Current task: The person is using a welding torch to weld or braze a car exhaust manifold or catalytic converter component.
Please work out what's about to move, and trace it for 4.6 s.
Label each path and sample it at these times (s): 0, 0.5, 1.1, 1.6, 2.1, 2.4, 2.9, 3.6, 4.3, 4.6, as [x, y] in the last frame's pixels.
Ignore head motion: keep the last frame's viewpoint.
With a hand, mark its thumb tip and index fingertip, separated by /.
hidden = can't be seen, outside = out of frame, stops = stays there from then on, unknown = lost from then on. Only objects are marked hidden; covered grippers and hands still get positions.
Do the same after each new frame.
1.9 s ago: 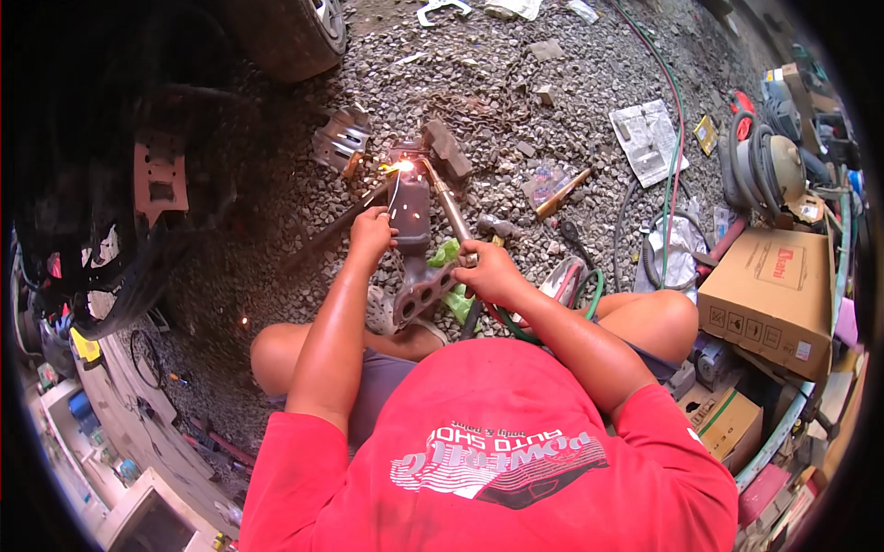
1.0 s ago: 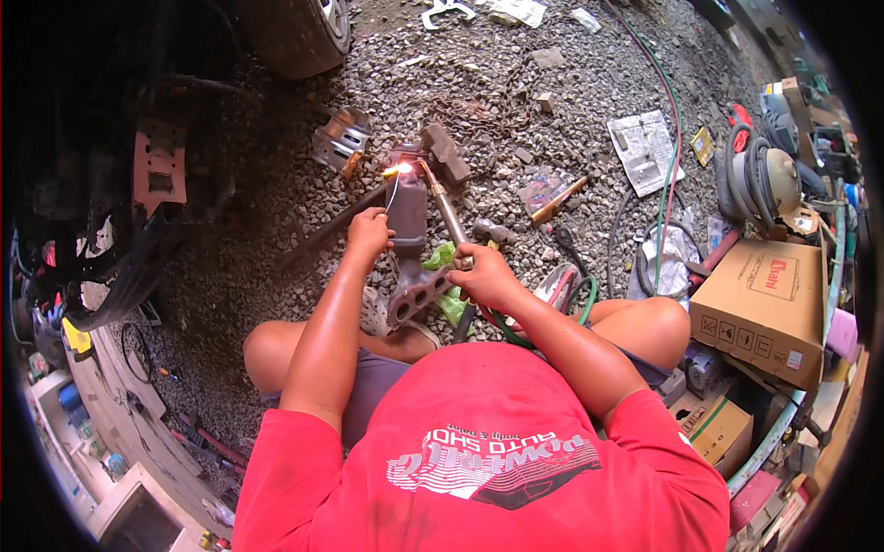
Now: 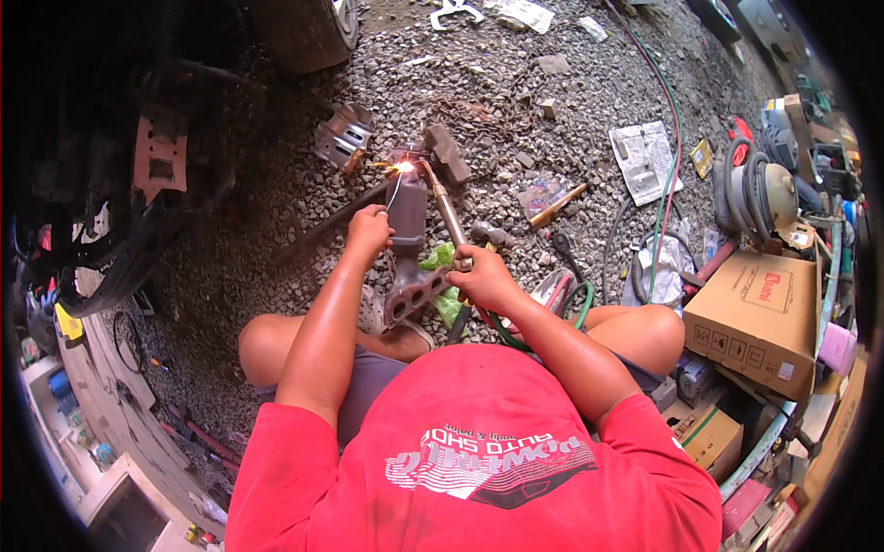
thin filler rod: [394, 195] [381, 186] stops
left hand: [385, 212]/[388, 209] [370, 197]/[371, 195] [355, 190]/[355, 188] stops
right hand: [448, 277]/[454, 272] [461, 277]/[466, 269] [477, 265]/[482, 259] [467, 269]/[472, 261] [462, 269]/[467, 260] [462, 269]/[469, 262] [463, 267]/[469, 258] stops

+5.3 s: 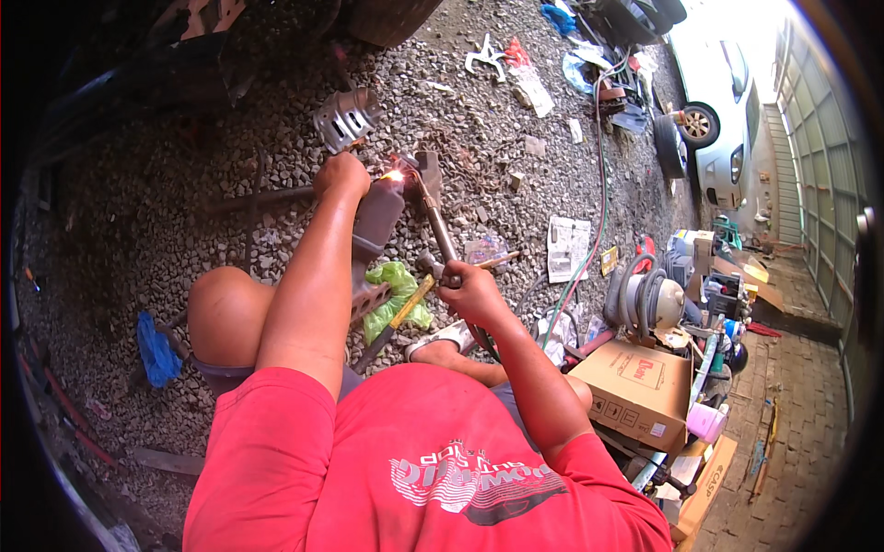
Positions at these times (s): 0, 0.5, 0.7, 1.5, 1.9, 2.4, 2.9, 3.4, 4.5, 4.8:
gas welding torch: [441, 235] [478, 244] [518, 259] [543, 273] [537, 268] [540, 268] [540, 264] [538, 266] [538, 262] [559, 273]
thin filler rod: [377, 178] [374, 180] [365, 194] hidden hidden hidden hidden hidden [408, 286] hidden
exhaust manifold with catalytic converter: [374, 225] [374, 225] [374, 225] [381, 226] [396, 229] [412, 231] [427, 232] [455, 232] stops
left hand: [353, 173]/[348, 171] [346, 176]/[339, 172] [344, 210]/[329, 196] [364, 302]/[354, 287] [409, 306]/[399, 305] [444, 315]/[433, 309] [468, 335]/[442, 314] [477, 325]/[466, 320] [460, 311]/[459, 298] [455, 294]/[447, 291]
right hand: [442, 291]/[442, 280] [458, 300]/[468, 294] [491, 303]/[503, 303] [516, 306]/[524, 307] [510, 304]/[521, 304] [514, 304]/[525, 305] [514, 303]/[523, 304] [515, 306]/[524, 308] [520, 306]/[528, 310] [540, 316]/[547, 320]

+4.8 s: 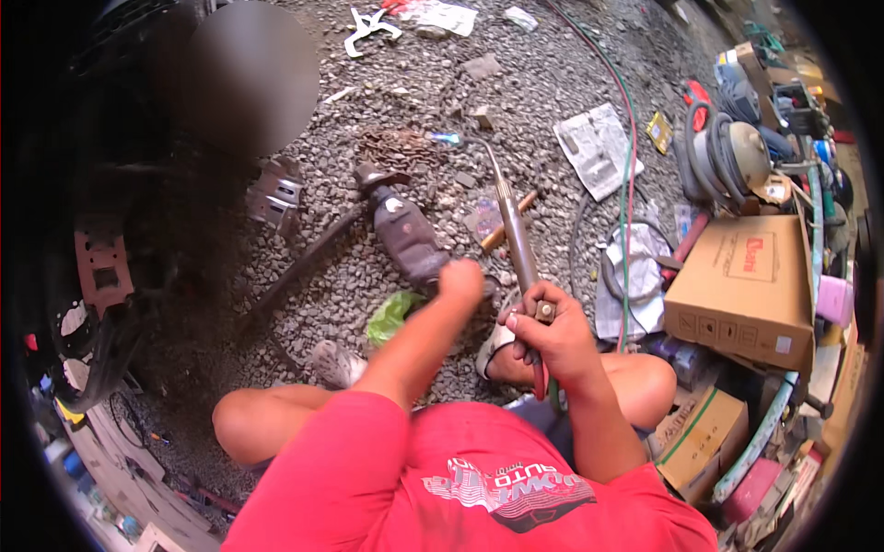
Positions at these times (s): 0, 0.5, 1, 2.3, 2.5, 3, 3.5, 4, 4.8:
gas welding torch: [518, 241] [553, 235] [554, 234] [538, 245] [546, 250] [499, 263] [464, 274] [452, 274] [436, 277]
exhaust manifold with catalytic converter: [412, 247] [385, 256] [366, 262] [377, 279] [369, 281] [369, 281] [369, 281] [354, 280] [352, 280]
left hand: [475, 282]/[468, 282] [456, 289]/[438, 297] [463, 302]/[442, 298] [447, 383]/[442, 350] [448, 378]/[432, 349] [454, 367]/[428, 357] [444, 362]/[423, 356] [385, 372]/[383, 357] [345, 323]/[343, 320]
right hand: [510, 317]/[525, 314] [542, 321]/[565, 319] [547, 316]/[567, 313] [539, 319]/[557, 314] [542, 322]/[560, 316] [499, 339]/[513, 333] [475, 353]/[482, 345] [460, 351]/[471, 342] [452, 349]/[466, 341]

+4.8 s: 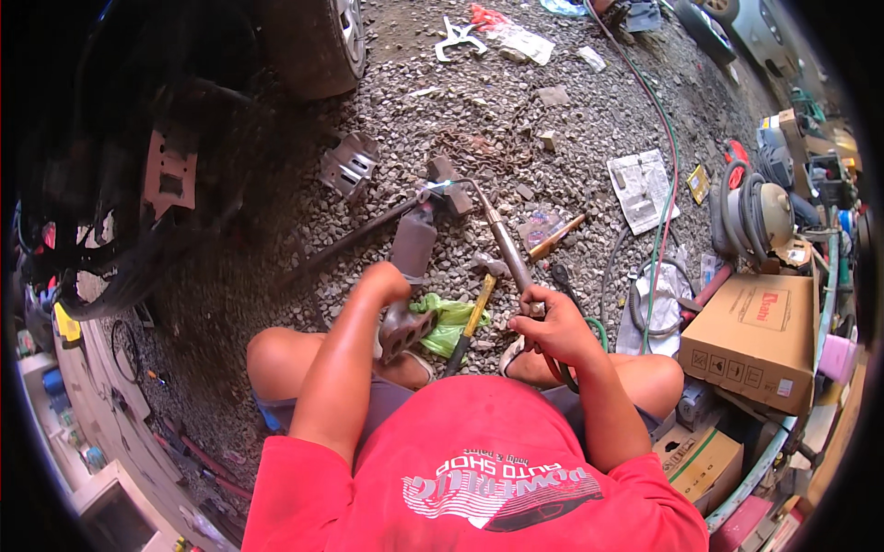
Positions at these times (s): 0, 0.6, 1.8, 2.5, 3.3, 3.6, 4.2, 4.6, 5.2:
gas welding torch: [510, 254] [477, 253] [467, 253] stops
thin filler rod: hidden [393, 209] [333, 226] stops
left hand: [400, 292]/[398, 290] [366, 216]/[361, 218] [386, 210]/[385, 208] stops
right hand: [511, 320]/[524, 316] [485, 317]/[491, 308] [479, 312]/[481, 303] stops

